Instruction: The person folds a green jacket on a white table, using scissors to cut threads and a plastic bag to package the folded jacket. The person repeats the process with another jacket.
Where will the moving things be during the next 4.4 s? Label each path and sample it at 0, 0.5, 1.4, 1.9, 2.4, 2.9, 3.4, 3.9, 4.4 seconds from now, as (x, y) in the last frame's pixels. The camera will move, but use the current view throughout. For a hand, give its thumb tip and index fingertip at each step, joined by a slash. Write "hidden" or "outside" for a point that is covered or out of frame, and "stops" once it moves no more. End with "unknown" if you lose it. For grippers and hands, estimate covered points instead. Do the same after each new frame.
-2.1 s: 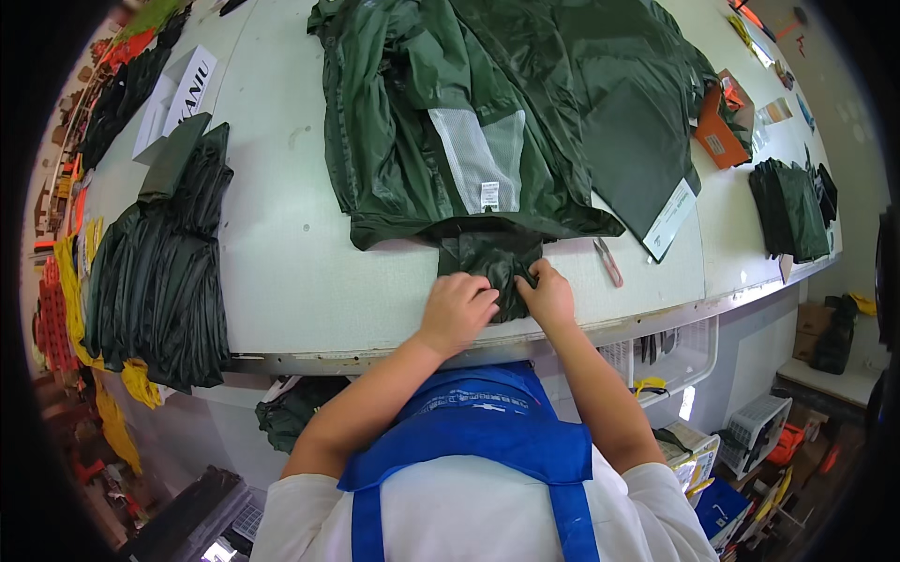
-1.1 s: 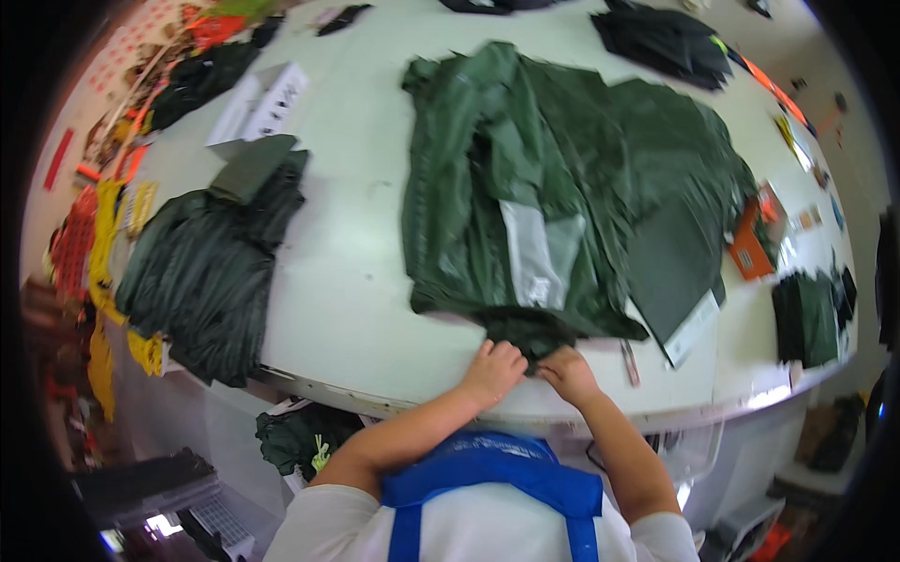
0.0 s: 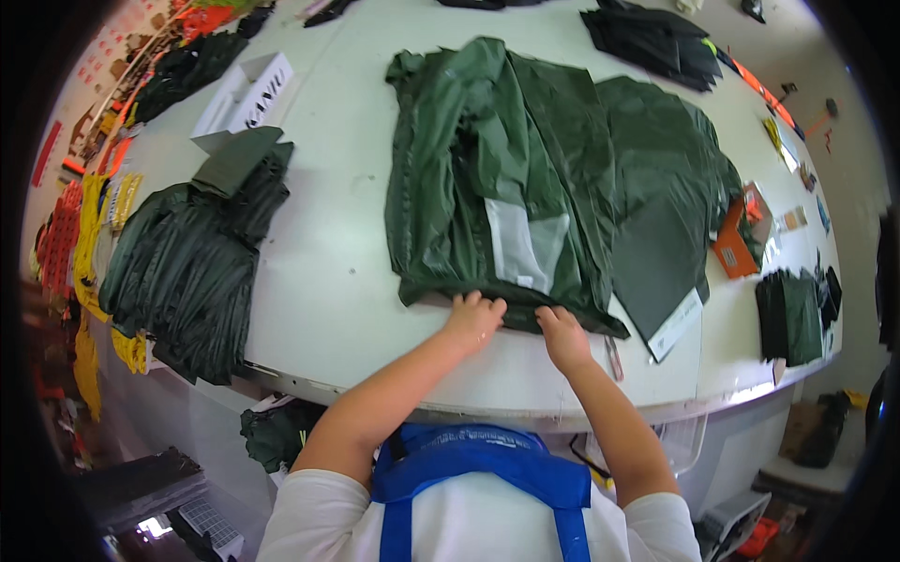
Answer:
green rain jacket: (499, 183) (498, 196) (504, 193) (505, 192) (505, 207) (493, 241) (488, 257) (486, 268) (483, 270)
small thread scissors: (613, 357) (613, 357) (613, 357) (613, 357) (613, 357) (613, 357) (623, 361) (536, 317) (507, 340)
left hand: (498, 323)/(494, 312) (473, 324)/(482, 298) (542, 324)/(547, 320) (540, 324)/(535, 324) (436, 298)/(427, 298) (425, 358)/(433, 337) (455, 331)/(455, 326) (462, 331)/(462, 328) (461, 316)/(457, 317)
right hand: (536, 328)/(542, 315) (537, 333)/(537, 321) (569, 334)/(572, 313) (556, 335)/(560, 330) (578, 344)/(582, 330) (562, 370)/(560, 368) (626, 378)/(629, 366) (535, 324)/(530, 309) (505, 346)/(507, 330)

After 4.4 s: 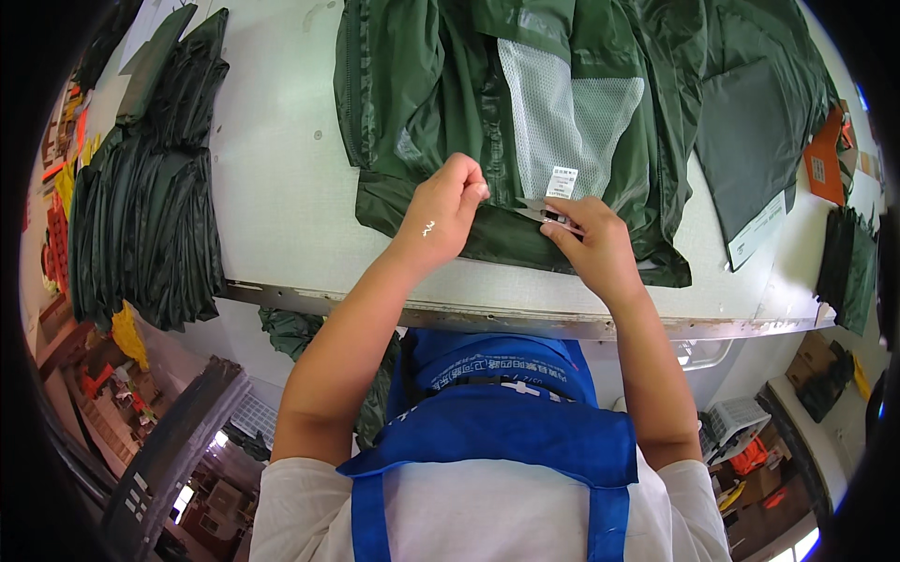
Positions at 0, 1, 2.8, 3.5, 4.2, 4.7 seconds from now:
green rain jacket: (513, 112) (511, 114) (549, 124) (539, 134) (537, 142) (541, 143)
small thread scissors: (551, 216) (538, 195) (563, 215) (506, 283) (534, 293) (531, 290)
left hand: (482, 184)/(475, 186) (339, 190)/(336, 191) (449, 253)/(432, 230) (486, 290)/(479, 265) (503, 297)/(498, 270) (517, 300)/(502, 276)
right hand: (549, 229)/(551, 203) (539, 207)/(542, 184) (536, 212)/(529, 199) (511, 295)/(514, 269) (535, 305)/(538, 274) (541, 304)/(540, 282)

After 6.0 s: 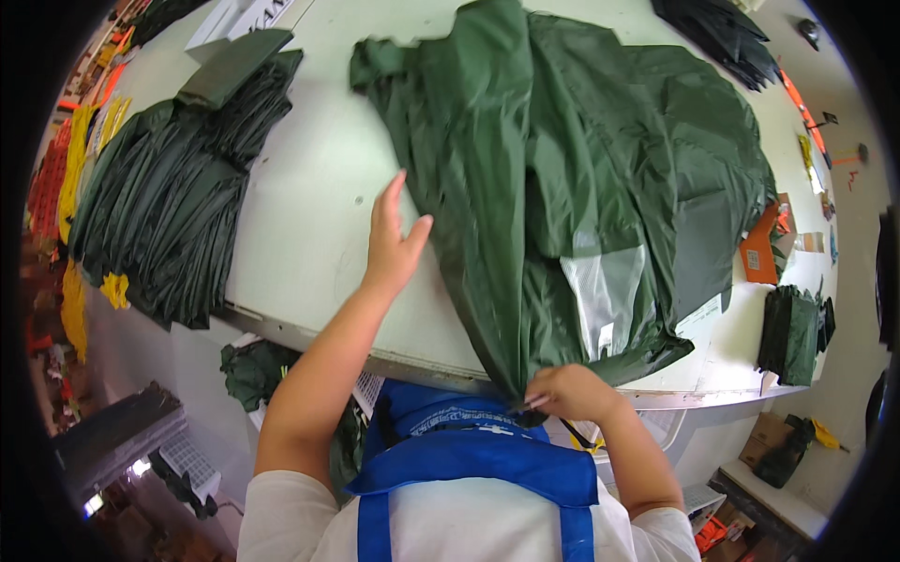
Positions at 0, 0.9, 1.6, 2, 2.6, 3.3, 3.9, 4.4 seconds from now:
green rain jacket: (541, 197) (464, 220) (373, 271) (405, 272) (396, 280) (427, 271) (431, 280) (445, 281)
small thread scissors: (536, 403) (641, 183) (366, 236) (427, 234) (431, 214) (444, 219) (469, 236) (477, 234)
left hand: (435, 227)/(421, 190) (494, 204)/(498, 188) (408, 291)/(386, 258) (327, 287)/(311, 278) (322, 265)/(315, 261) (396, 281)/(372, 275) (395, 291)/(373, 287) (421, 315)/(404, 308)
right hand: (536, 409)/(534, 398) (621, 190)/(627, 189) (398, 296)/(369, 235) (439, 267)/(434, 255) (434, 262)/(424, 244) (412, 270)/(420, 256) (426, 291)/(431, 279) (437, 280)/(440, 266)

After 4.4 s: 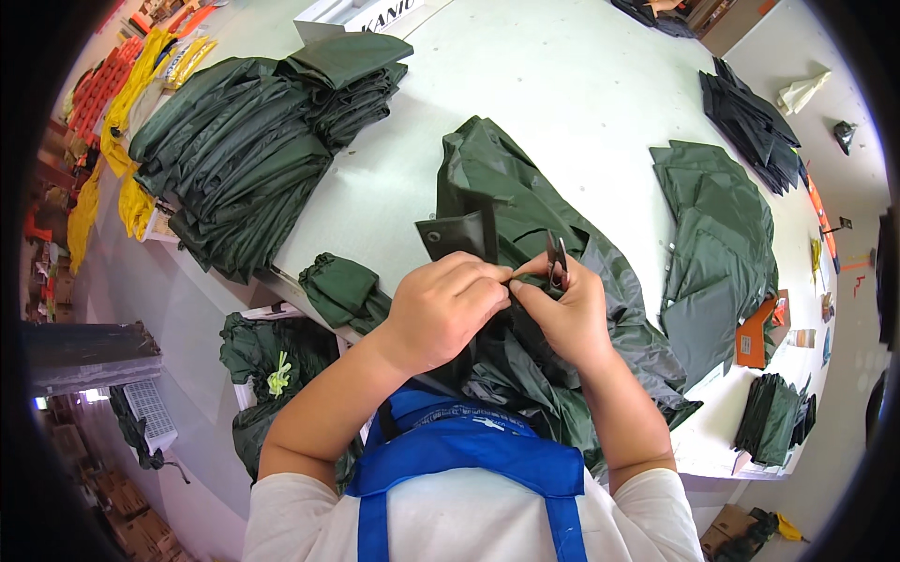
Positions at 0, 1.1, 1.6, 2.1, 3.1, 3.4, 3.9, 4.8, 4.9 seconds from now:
green rain jacket: (527, 288) (598, 335) (617, 334) (541, 336) (539, 330) (535, 323) (521, 309) (500, 288) (502, 286)
small thread scissors: (557, 260) (537, 314) (634, 392) (619, 434) (619, 399) (615, 398) (620, 397) (520, 304) (521, 301)
left hand: (500, 310)/(497, 298) (587, 230)/(545, 240) (567, 20)/(521, 49) (368, 145)/(340, 142) (559, 354)/(563, 347) (556, 353)/(557, 345) (553, 352)/(554, 339) (398, 233)/(402, 225) (397, 233)/(402, 225)
right hand: (519, 287)/(522, 278) (519, 321)/(527, 325) (632, 407)/(643, 396) (620, 439)/(625, 440) (620, 402)/(625, 402) (613, 405)/(619, 405) (623, 406)/(630, 407) (512, 311)/(517, 309) (512, 311)/(518, 310)

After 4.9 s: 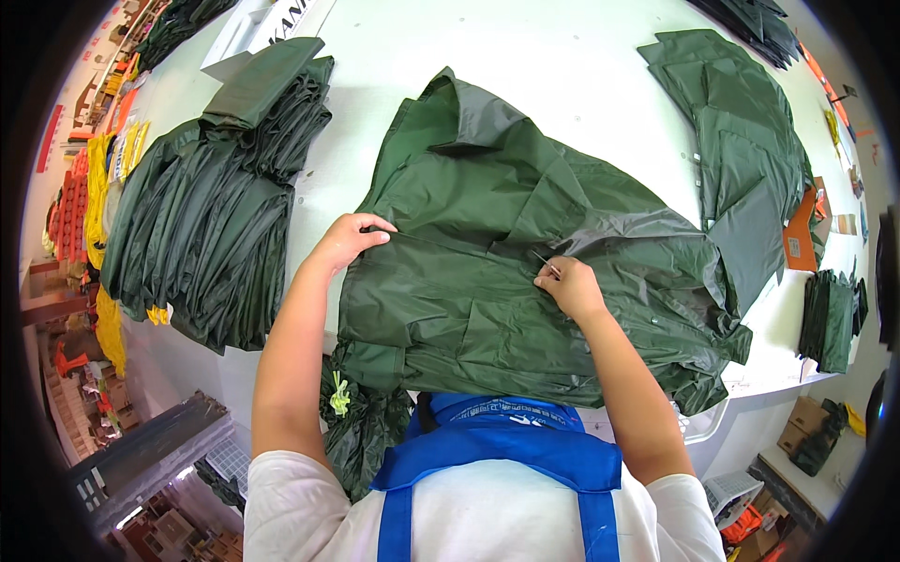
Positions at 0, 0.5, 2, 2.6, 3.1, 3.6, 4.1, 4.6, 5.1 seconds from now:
green rain jacket: (520, 260) (542, 264) (579, 308) (616, 161) (591, 168) (580, 172) (563, 205) (561, 188) (546, 189)
small thread scissors: (547, 264) hidden hidden hidden (745, 295) stops
left hand: (388, 242)/(391, 230) (389, 218)/(380, 175) (281, 252)/(284, 224) unknown
right hand: (540, 283)/(546, 278) (676, 262)/(681, 257) (806, 330)/(796, 307) unknown

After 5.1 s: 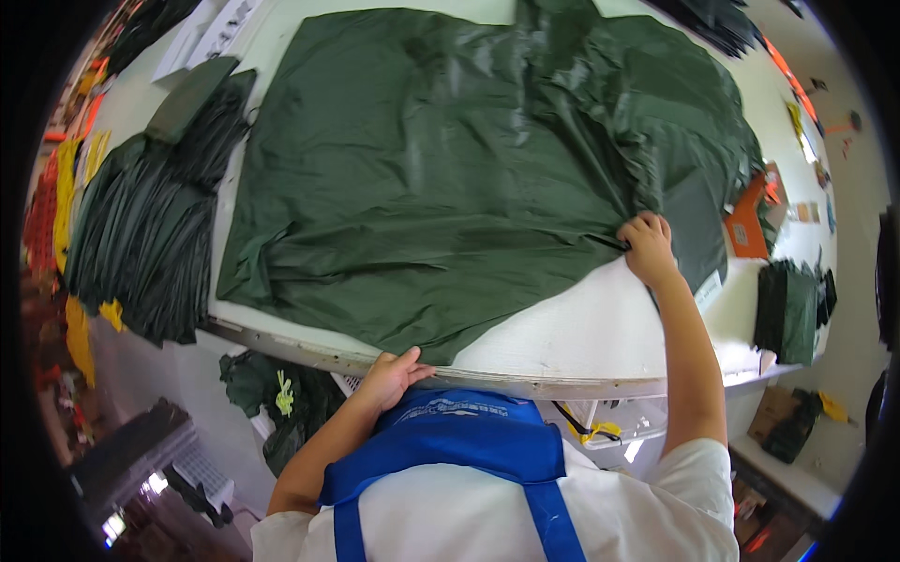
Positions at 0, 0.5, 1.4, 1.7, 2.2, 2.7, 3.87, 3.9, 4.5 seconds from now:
green rain jacket: (443, 183) (400, 193) (372, 198) (412, 179) (382, 182) (410, 179) (412, 217) (417, 218) (406, 218)
left hand: (410, 345)/(421, 350) (271, 250)/(270, 254) (368, 229)/(424, 213) (450, 324)/(437, 266) (333, 310)/(318, 297) (226, 244)/(225, 236) (245, 304)/(252, 296) (246, 304)/(254, 300) (264, 330)/(280, 327)
right hand: (638, 246)/(632, 243) (483, 264)/(474, 247) (515, 237)/(462, 239) (469, 294)/(471, 258) (442, 305)/(460, 297) (412, 343)/(420, 290) (541, 346)/(536, 309) (558, 320)/(559, 286) (572, 274)/(586, 258)

